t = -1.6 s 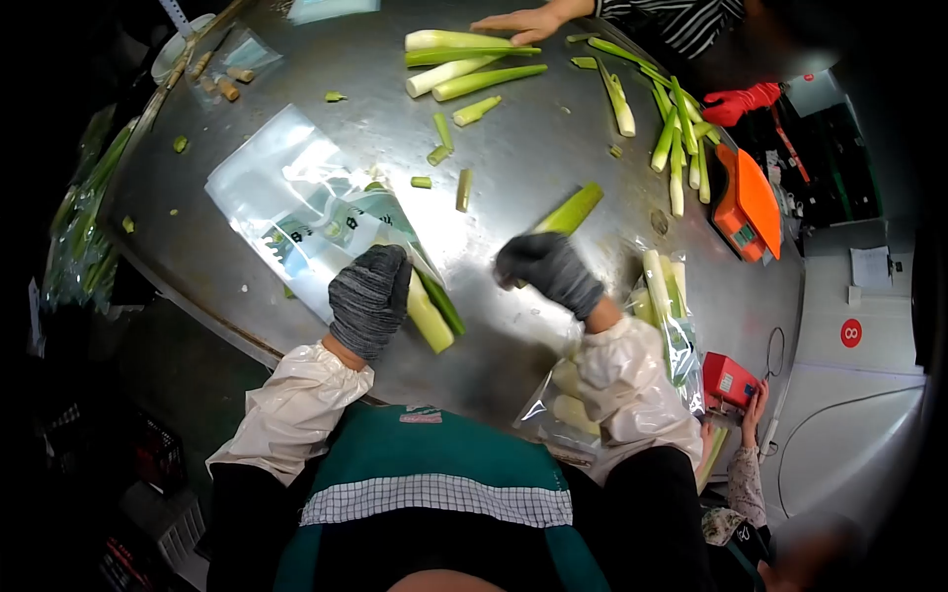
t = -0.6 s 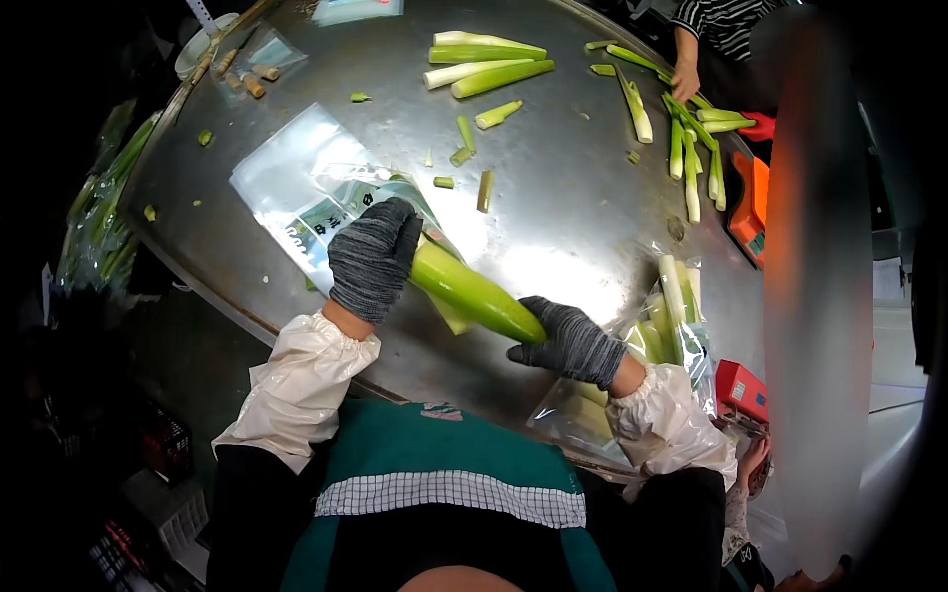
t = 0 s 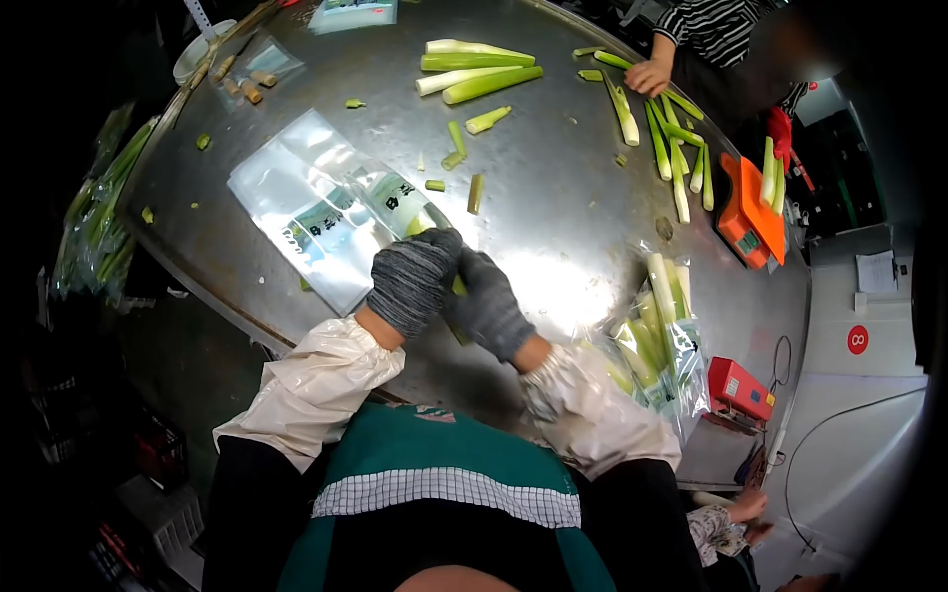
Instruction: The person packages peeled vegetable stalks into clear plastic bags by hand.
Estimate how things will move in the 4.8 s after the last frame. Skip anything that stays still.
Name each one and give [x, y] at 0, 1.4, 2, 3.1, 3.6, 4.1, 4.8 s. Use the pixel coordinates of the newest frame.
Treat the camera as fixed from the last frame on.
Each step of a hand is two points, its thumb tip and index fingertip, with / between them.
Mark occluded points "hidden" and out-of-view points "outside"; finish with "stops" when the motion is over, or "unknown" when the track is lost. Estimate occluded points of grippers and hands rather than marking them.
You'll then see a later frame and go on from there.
clear plastic bag with printed label: [390, 200] [513, 146] [628, 180] [679, 179] [663, 255] [631, 299] [631, 299]
thick green stalk: [441, 259] [524, 146] [605, 184] [663, 165] [603, 241] [607, 306] [607, 306]
pale yellow-green stalk: hidden [536, 169] [606, 220] [690, 198] [658, 265] [634, 308] [634, 308]
slender dark green stalk: hidden [473, 181] [637, 183] [700, 175] [659, 225] [623, 264] [623, 264]
left hand: [452, 255]/[449, 249] [480, 72]/[488, 54] [640, 67]/[626, 64] [678, 110]/[690, 102] [720, 320]/[729, 311] [539, 313]/[539, 285] [359, 289]/[357, 283]
right hand: [433, 286]/[441, 244] [665, 92]/[656, 114] [708, 156]/[699, 166] [786, 174]/[781, 180] [764, 269]/[754, 267] [725, 364]/[728, 367] [539, 246]/[545, 228]

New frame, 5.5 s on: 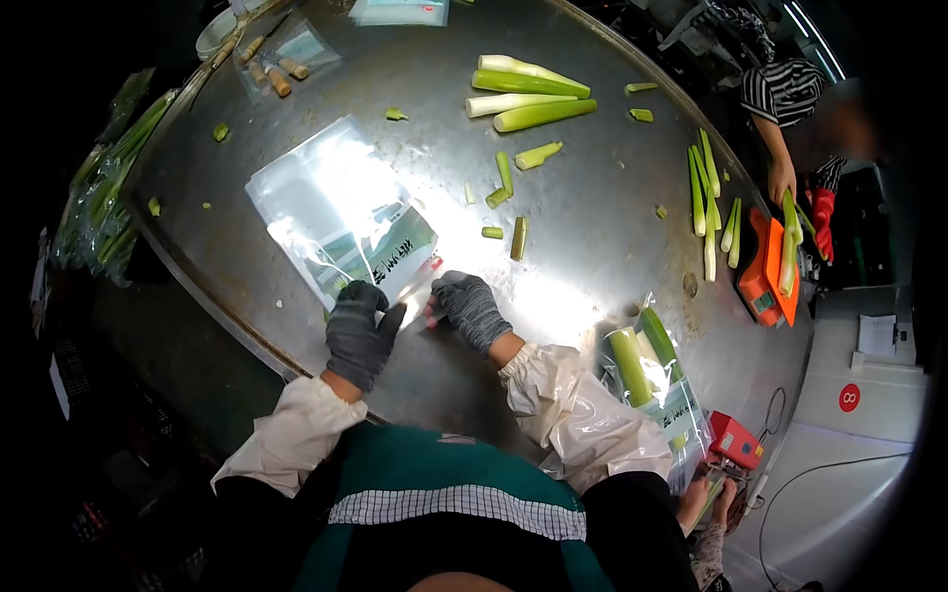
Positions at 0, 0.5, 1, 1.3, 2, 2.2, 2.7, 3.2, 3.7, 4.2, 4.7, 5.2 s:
clear plastic bag with printed label: [350, 222] [351, 224] [349, 208] [379, 187] [392, 209] [401, 221] [421, 213] [420, 196] [433, 207] [418, 228] stops
white tapered stalk: [510, 102] [510, 102] [508, 102] [518, 114] [488, 326] [480, 300] [494, 293] [484, 256] [482, 278] stops
long green stalk: [542, 114] [542, 114] [541, 121] [547, 145] [546, 326] [516, 297] [539, 345] [507, 309] [535, 359] [504, 381] [455, 395] [380, 428]
left hand: [402, 311]/[382, 309] [320, 308]/[316, 289] [279, 267]/[277, 244] [334, 242]/[328, 227] [403, 242]/[395, 241] [443, 280]/[428, 283] [479, 266]/[459, 272] [458, 235]/[446, 238] [483, 282]/[477, 245] [483, 363]/[457, 278] [189, 352]/[164, 351] [330, 388]/[289, 332]
right hand: [435, 282]/[432, 292] [478, 280]/[466, 264] [564, 128]/[554, 104] [561, 160]/[558, 134] [536, 390]/[528, 372] [501, 336]/[497, 327] [538, 395]/[549, 365] [514, 318]/[496, 305] [572, 409]/[541, 381] [521, 443]/[513, 382] [492, 442]/[454, 403] [418, 466]/[394, 429]

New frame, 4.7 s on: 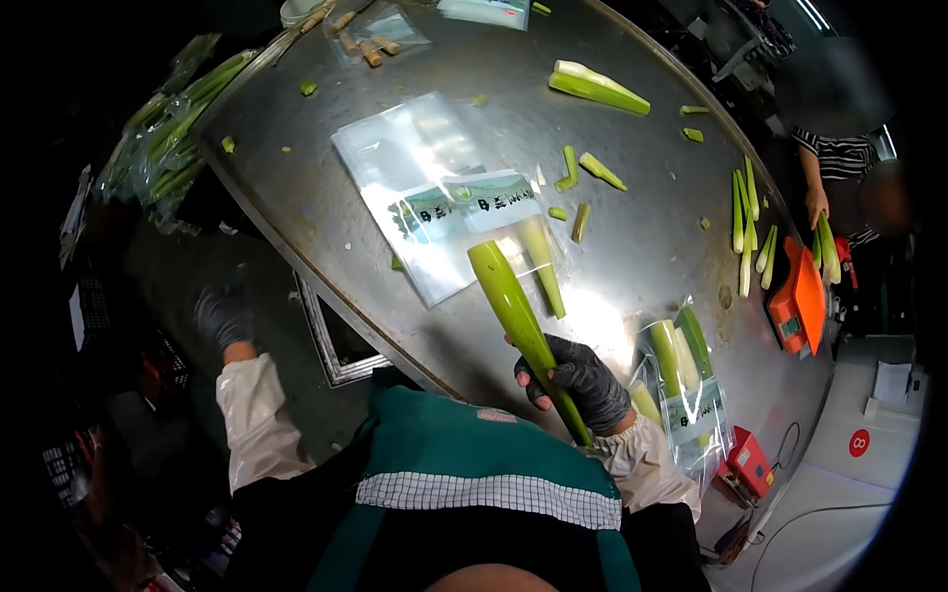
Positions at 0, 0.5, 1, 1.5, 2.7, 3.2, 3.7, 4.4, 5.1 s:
clear plastic bag with printed label: [492, 195] [492, 195] [492, 195] [492, 195] [507, 173] [503, 201] [490, 208] [486, 205] [510, 184]
white tapered stalk: [541, 263] [541, 263] [541, 263] [541, 263] [543, 210] [542, 266] [540, 275] [544, 267] [532, 211]
long green stalk: [524, 329] [447, 351] [497, 348] [562, 349] [596, 303] [551, 266] [539, 264] [538, 280] [530, 271]
pair of white and green stalks: [597, 89] [597, 89] [597, 89] [597, 89] [597, 89] [597, 89] [585, 85] [629, 245] [582, 308]
left hand: [241, 279]/[214, 274] [409, 302]/[387, 236] [190, 304]/[181, 313] [208, 325]/[199, 322] [547, 190]/[530, 187] [521, 257]/[524, 253] [501, 278]/[513, 260] [506, 265]/[503, 262] [545, 178]/[535, 172]
right hand: [558, 371]/[518, 343] [484, 386]/[457, 361] [532, 365]/[490, 361] [589, 359]/[539, 354] [602, 326]/[590, 309] [617, 186]/[618, 175] [621, 108]/[621, 96] [646, 307]/[619, 298] [592, 392]/[605, 356]

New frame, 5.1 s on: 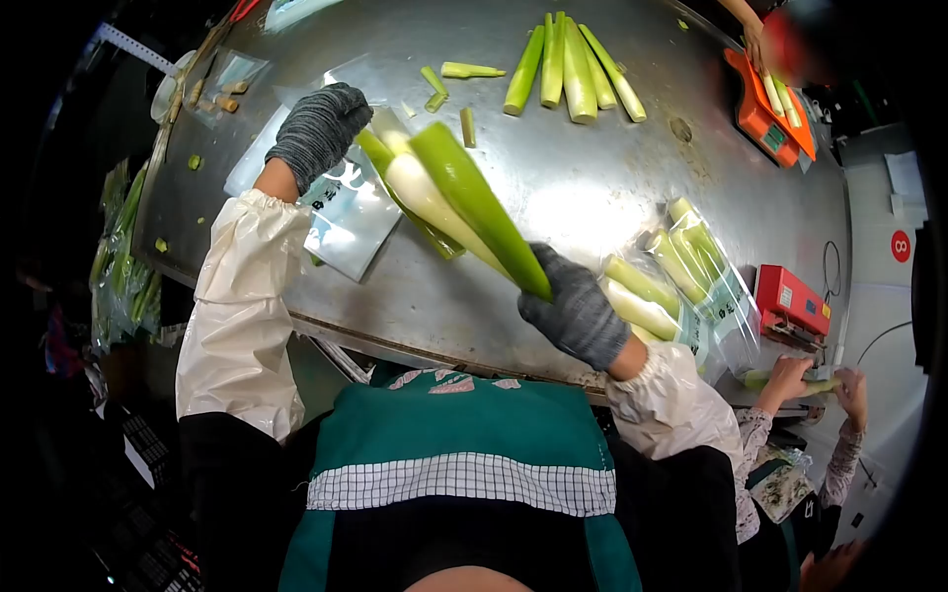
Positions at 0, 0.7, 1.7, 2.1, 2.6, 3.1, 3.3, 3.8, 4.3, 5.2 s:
clear plastic bag with printed label: [370, 133] [362, 141] [343, 173] [324, 180] [325, 180] [347, 181] [306, 123] [414, 56] [452, 63] [683, 273]
white tapered stalk: [400, 145] hidden [424, 169] [401, 171] [405, 172] [389, 150] [336, 34] hidden hidden hidden
long green stalk: [407, 200] hidden [386, 203] [392, 228] [391, 230] [349, 204] [241, 111] hidden hidden hidden
pair of white and green stalks: [467, 207] [452, 199] [408, 185] [387, 201] [390, 204] [354, 183] [276, 103] [414, 40] [443, 60] [673, 236]
left hand: [366, 110]/[359, 111] [380, 190]/[379, 180] [392, 243]/[396, 223] [351, 251]/[352, 260] [363, 236]/[378, 244] [276, 200]/[288, 212] [188, 171]/[203, 183] [181, 63]/[187, 89] [251, 33]/[258, 47] [544, 321]/[527, 309]
right hand: [527, 292]/[525, 245] [513, 257]/[524, 222] [407, 224]/[421, 193] [447, 157]/[453, 157] [406, 160]/[419, 157] [397, 141]/[404, 147] [409, 30]/[419, 41] outside outside [756, 300]/[757, 300]

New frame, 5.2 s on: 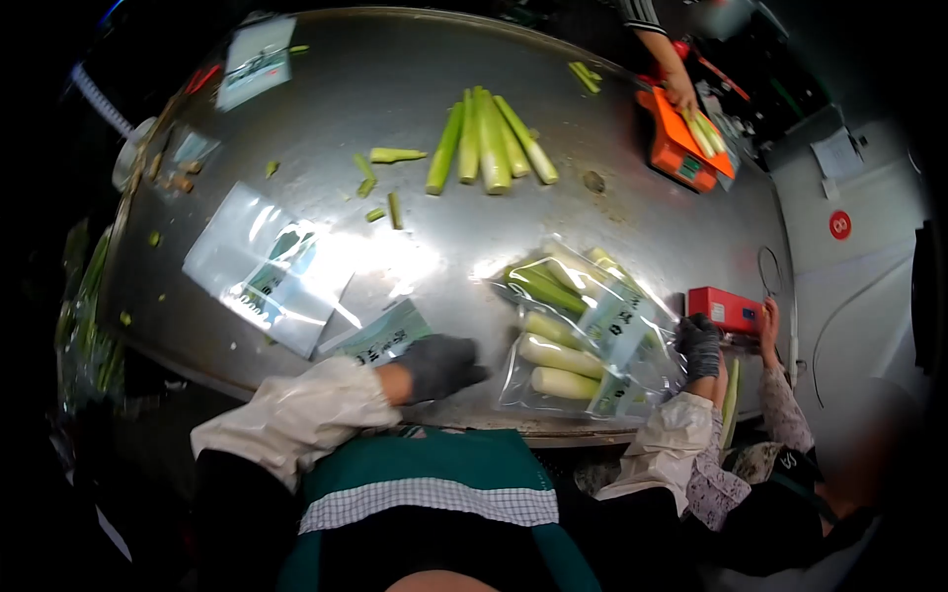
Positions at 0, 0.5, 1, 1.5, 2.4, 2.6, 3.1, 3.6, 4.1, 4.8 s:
clear plastic bag with printed label: [600, 311] [631, 325] [590, 314] stops
pair of white and green stalks: [570, 284] [556, 279] stops
clear plastic bag with printed label: [382, 337] [394, 350] [368, 325] [367, 325] [370, 305] [361, 298] [346, 225] [293, 270] [197, 290] [233, 270]
bunch of three pale green stalks: [508, 144] [508, 144] [508, 144] [508, 144] [508, 144] [508, 144] [508, 144] [508, 144] [491, 143] [464, 135]
left hand: [466, 380]/[450, 372] [395, 414]/[397, 375] [356, 361]/[359, 340] [362, 361]/[356, 340] [378, 379]/[355, 354] [341, 368]/[340, 362] [310, 387]/[314, 375] [209, 334]/[208, 312] [123, 296]/[115, 284] [185, 356]/[182, 354]
right hand: [675, 317]/[677, 316] [548, 302]/[563, 272] [429, 371]/[448, 367] [399, 365]/[392, 355] [365, 344]/[378, 351] [337, 351]/[357, 351] [284, 383]/[296, 350] [306, 329]/[303, 304] [490, 120]/[506, 108] [449, 120]/[469, 112]

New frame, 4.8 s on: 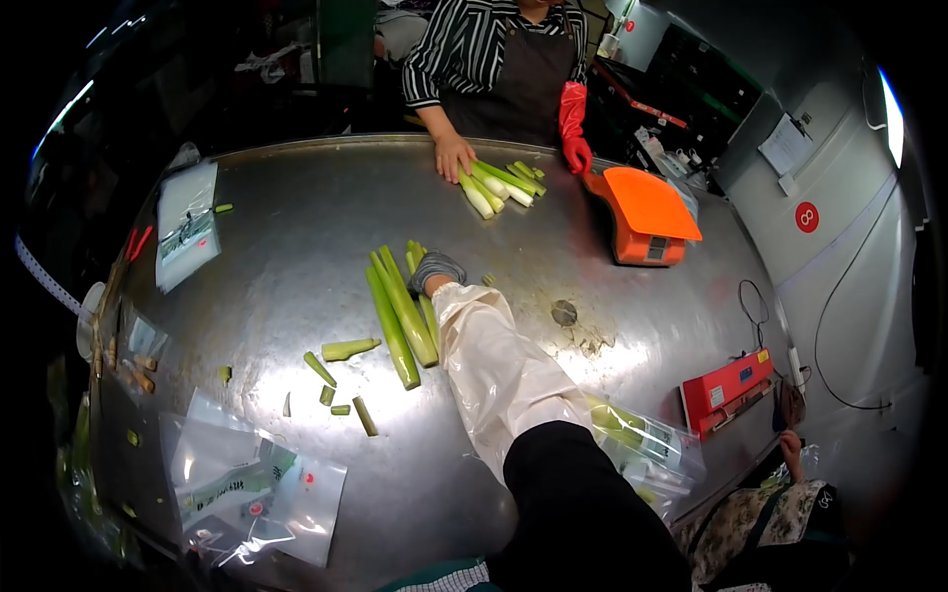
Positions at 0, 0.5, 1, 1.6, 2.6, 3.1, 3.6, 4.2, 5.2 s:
clear plastic bag with printed label: [230, 488] [206, 515] [267, 462] [267, 474] [294, 475] [272, 472] [260, 473] [273, 456] [305, 457]
bunch of three pale green stalks: [430, 296] [435, 307] [466, 456] [407, 450] [412, 421] [377, 453] [363, 466] [357, 464] [371, 473]
left hand: [214, 577]/[209, 571] [176, 567]/[156, 556] [277, 504]/[268, 509] [306, 494]/[302, 506] [359, 475]/[354, 468] [349, 503]/[344, 496] [340, 493]/[329, 477] [354, 473]/[352, 464] [360, 522]/[352, 521]
right hand: [410, 284]/[430, 264] [410, 258]/[441, 236] [514, 417]/[491, 413] [461, 411]/[440, 407] [451, 407]/[434, 391] [415, 465]/[399, 457] [448, 474]/[437, 443] [397, 479]/[395, 459] [385, 300]/[403, 284]

